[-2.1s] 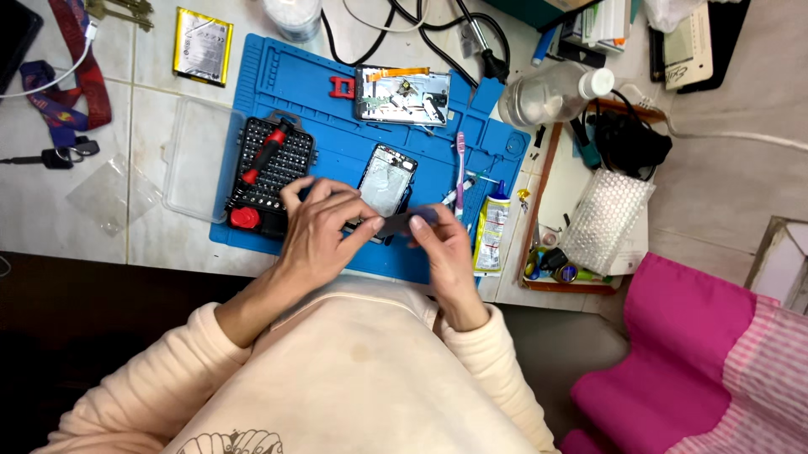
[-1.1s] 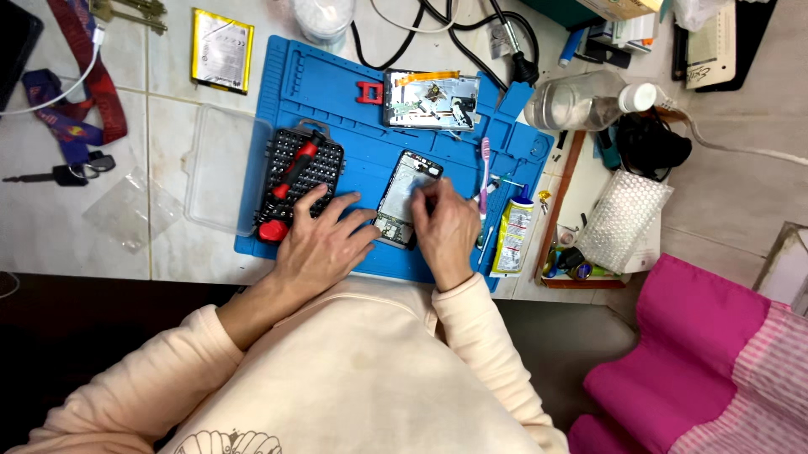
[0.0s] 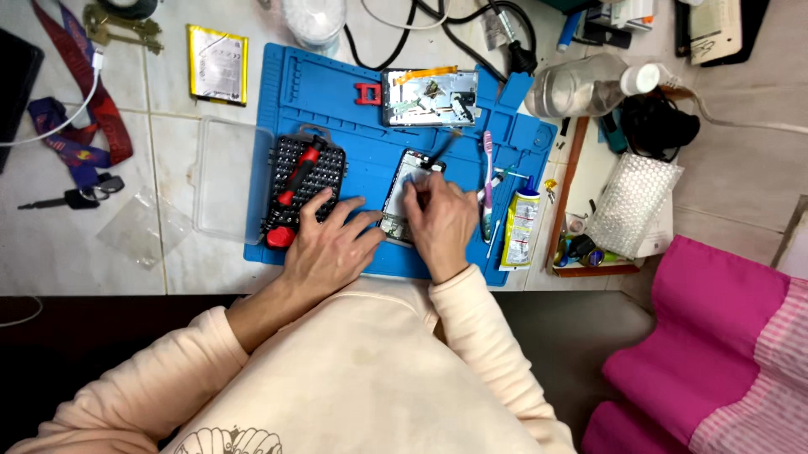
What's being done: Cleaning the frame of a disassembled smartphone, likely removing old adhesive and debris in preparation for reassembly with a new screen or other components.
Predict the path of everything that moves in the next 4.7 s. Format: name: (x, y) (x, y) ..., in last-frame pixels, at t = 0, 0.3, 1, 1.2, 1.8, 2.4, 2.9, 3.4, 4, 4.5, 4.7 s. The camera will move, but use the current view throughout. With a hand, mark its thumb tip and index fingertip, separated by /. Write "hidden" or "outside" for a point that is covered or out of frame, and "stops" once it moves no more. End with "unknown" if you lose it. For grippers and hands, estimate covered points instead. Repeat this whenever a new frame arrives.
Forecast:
thin blue plastic scraper card: (420, 180) (426, 180) (429, 181) (427, 183) (412, 201) (412, 209) (471, 205) stops
left hand: (376, 241)/(377, 235) (376, 242)/(376, 236) (378, 242)/(376, 236) (378, 242)/(376, 235) (375, 236)/(373, 233) (373, 238)/(375, 235) (377, 244)/(387, 215) (406, 235)/(411, 205) (397, 226)/(410, 194) (398, 241)/(405, 227) (397, 246)/(377, 245)
right hand: (407, 186)/(422, 194) (416, 179)/(429, 190) (426, 186)/(439, 196) (421, 188)/(432, 197) (402, 203)/(417, 212) (397, 212)/(411, 215) (466, 220)/(475, 211) (474, 252)/(486, 225) (461, 247)/(460, 224) (467, 245)/(467, 222) (446, 252)/(445, 230)

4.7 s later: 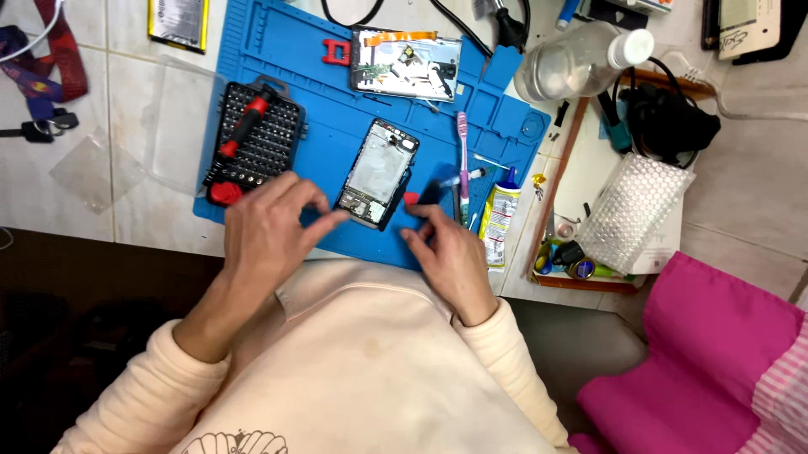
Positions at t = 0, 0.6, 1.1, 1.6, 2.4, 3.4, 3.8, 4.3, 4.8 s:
disassembled smartphone frame: (377, 174) (380, 173) (384, 175) (381, 201) (380, 190) (381, 189) (367, 190) (356, 182) (356, 180)
left hand: (344, 218)/(321, 213) (344, 208)/(339, 170) (360, 217)/(371, 195) (327, 171)/(435, 156) (335, 167)/(428, 144) (353, 163)/(411, 144) (362, 165)/(379, 157) (368, 174)/(355, 144) (368, 175)/(347, 148)
right hand: (405, 235)/(409, 212) (389, 228)/(392, 200) (403, 233)/(404, 215) (415, 262)/(410, 248) (370, 281)/(385, 272) (378, 275)/(408, 274) (379, 271)/(392, 260) (392, 256)/(408, 250) (393, 246)/(409, 245)

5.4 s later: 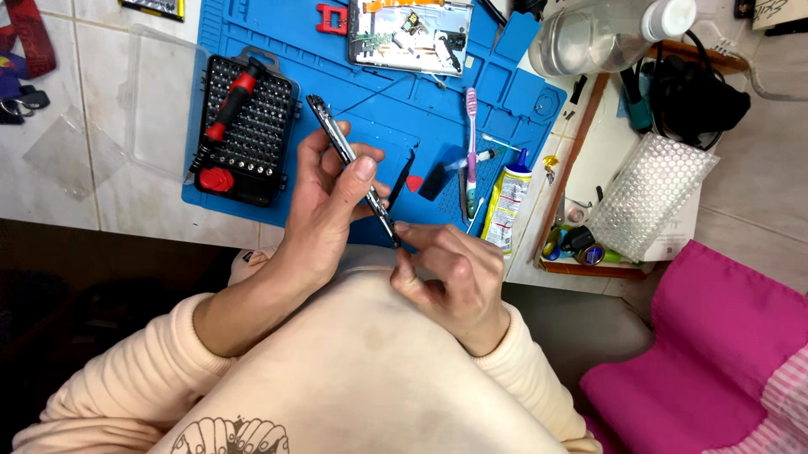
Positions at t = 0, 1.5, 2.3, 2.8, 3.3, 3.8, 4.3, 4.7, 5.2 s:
disassembled smartphone frame: (353, 170) (392, 186) (386, 184) (383, 182) (376, 180) (373, 181) (371, 183) (371, 181) (375, 173)
left hand: (367, 168)/(346, 131) (354, 180)/(438, 155) (351, 176)/(421, 202) (351, 162)/(419, 144) (352, 156)/(408, 139) (361, 154)/(399, 156) (361, 157)/(384, 145) (364, 155)/(383, 135) (369, 150)/(399, 119)
right hand: (391, 250)/(410, 261) (381, 261)/(418, 281) (359, 274)/(395, 267) (359, 268)/(390, 264) (360, 269)/(390, 263) (350, 266)/(384, 258) (345, 271)/(370, 252) (360, 268)/(366, 223) (355, 264)/(376, 241)

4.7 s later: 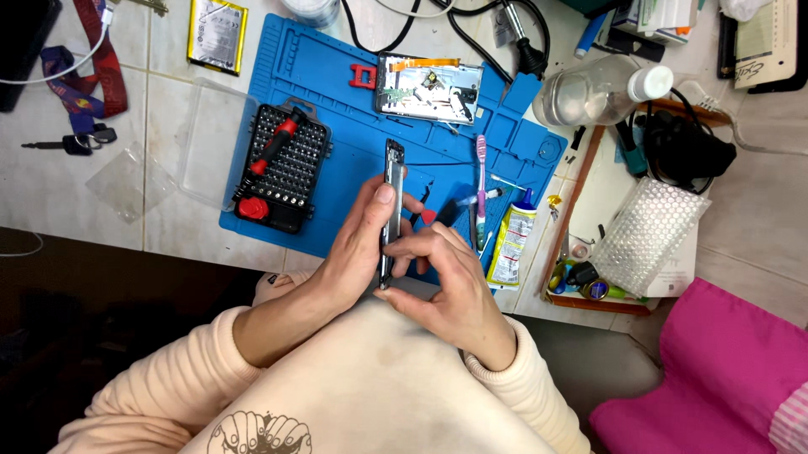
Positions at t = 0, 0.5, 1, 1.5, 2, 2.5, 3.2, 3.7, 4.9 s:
left hand: (386, 190)/(402, 174) (393, 186)/(418, 160) (343, 177)/(440, 167) (346, 180)/(428, 174) (310, 157)/(448, 176) (300, 159)/(448, 170) (321, 183)/(440, 178) (331, 200)/(437, 216) (305, 164)/(432, 176)
right hand: (380, 291)/(387, 250) (376, 286)/(396, 266) (401, 294)/(449, 275) (391, 313)/(445, 297) (408, 300)/(468, 289) (413, 308)/(467, 294) (432, 261)/(468, 256) (428, 252)/(460, 253) (412, 307)/(457, 319)

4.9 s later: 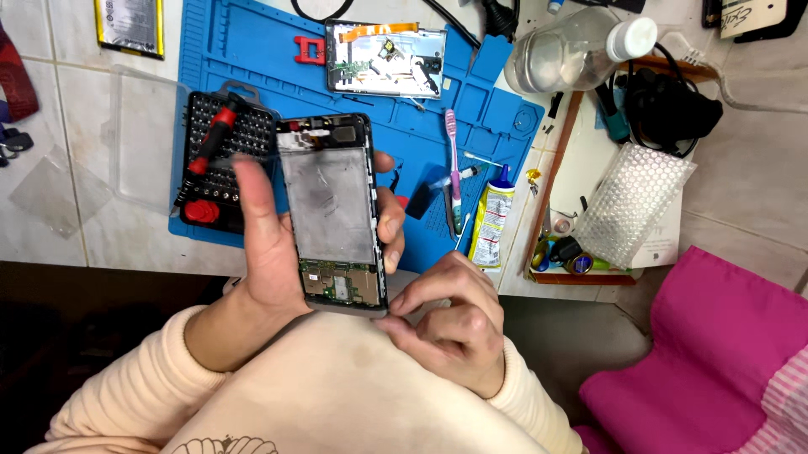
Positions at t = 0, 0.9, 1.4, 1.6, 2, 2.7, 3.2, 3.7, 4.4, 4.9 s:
disassembled smartphone frame: (332, 212) (346, 202) (361, 210) (366, 211) (351, 196) (339, 196) (288, 180) (301, 192) (324, 204) (298, 193)
narrow dark phone end cover: hidden hidden hidden hidden (390, 270) (422, 260) (440, 234) (425, 213) (400, 192) (399, 190)
left hand: (236, 167)/(388, 170) (287, 160)/(381, 187) (318, 163)/(389, 169) (330, 161)/(392, 172) (306, 145)/(386, 157) (282, 139)/(394, 159) (215, 127)/(336, 129) (234, 147)/(347, 144) (263, 157)/(376, 164) (233, 147)/(340, 137)
right hand: (377, 318)/(425, 329) (366, 275)/(389, 282) (364, 285)/(384, 286) (374, 291)/(396, 288) (385, 276)/(417, 277) (419, 258)/(438, 232) (426, 238)/(437, 236) (413, 216)/(418, 210) (414, 213)/(423, 204) (394, 211)/(415, 203)

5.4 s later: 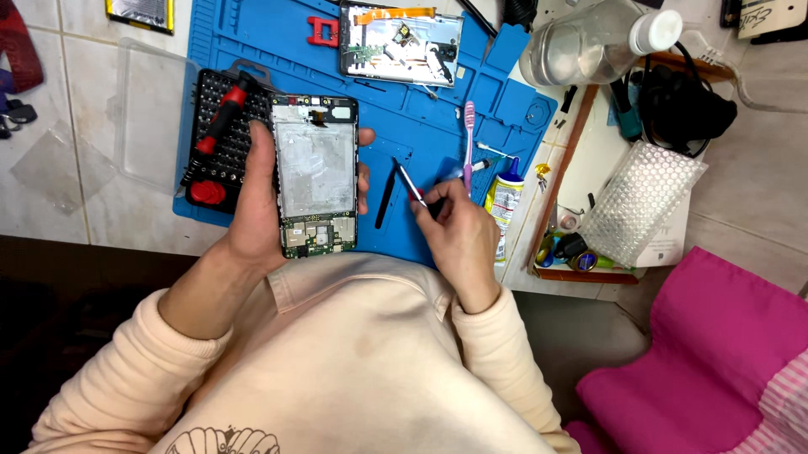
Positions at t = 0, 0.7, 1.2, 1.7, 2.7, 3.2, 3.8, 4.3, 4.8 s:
disassembled smartphone frame: (316, 177) (332, 179) (357, 190) (350, 186) (359, 192) (339, 192) (337, 178) stops
thin blue plastic scraper card: (446, 177) (452, 166) (431, 165) (416, 165) stops
narrow dark phone end cover: (412, 185) (445, 178) hidden hidden (386, 152) stops
left hand: (254, 123)/(370, 133) (270, 124)/(387, 136) (291, 130)/(407, 140) (278, 127)/(398, 137) (307, 213)/(314, 185) (303, 237)/(297, 201) (309, 267)/(309, 196) (300, 293)/(306, 221) (319, 270)/(317, 207)
right hand: (415, 204)/(431, 203) (440, 204)/(454, 207) (424, 201)/(440, 197) (420, 212)/(428, 213) (418, 163)/(399, 157) (363, 227)/(373, 182) (350, 232)/(371, 194) (369, 273)/(386, 248) (386, 252)/(404, 227)

